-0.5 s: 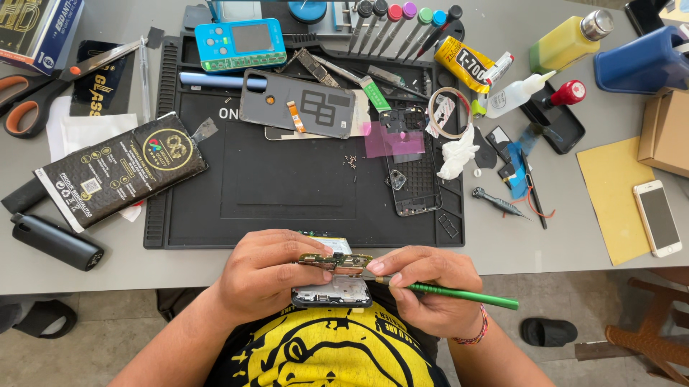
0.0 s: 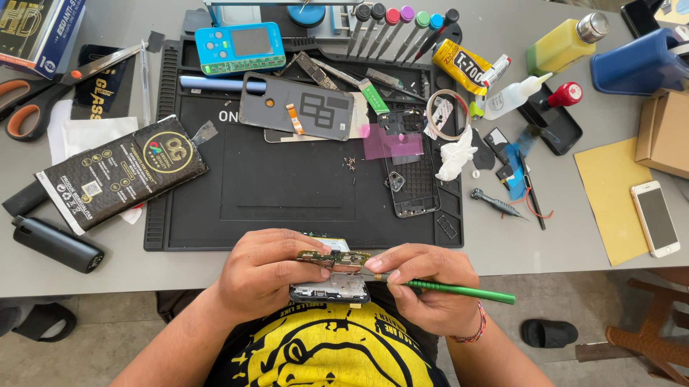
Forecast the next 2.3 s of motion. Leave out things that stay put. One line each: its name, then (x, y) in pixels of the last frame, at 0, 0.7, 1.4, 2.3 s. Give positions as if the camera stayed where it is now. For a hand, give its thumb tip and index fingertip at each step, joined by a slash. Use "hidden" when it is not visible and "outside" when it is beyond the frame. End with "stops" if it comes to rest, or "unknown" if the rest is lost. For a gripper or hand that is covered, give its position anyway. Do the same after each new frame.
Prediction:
opened smartphone with exposed circuit board: (331, 275) (332, 264) (332, 255) (332, 251)
green-handled precision knife: (441, 288) (441, 277) (442, 271) (442, 271)
left hand: (317, 275)/(325, 280) (314, 259)/(325, 267) (317, 258)/(325, 262) (318, 258)/(324, 260)
right hand: (394, 286)/(394, 286) (395, 277)/(393, 276) (394, 272)/(394, 270) (393, 272)/(393, 270)

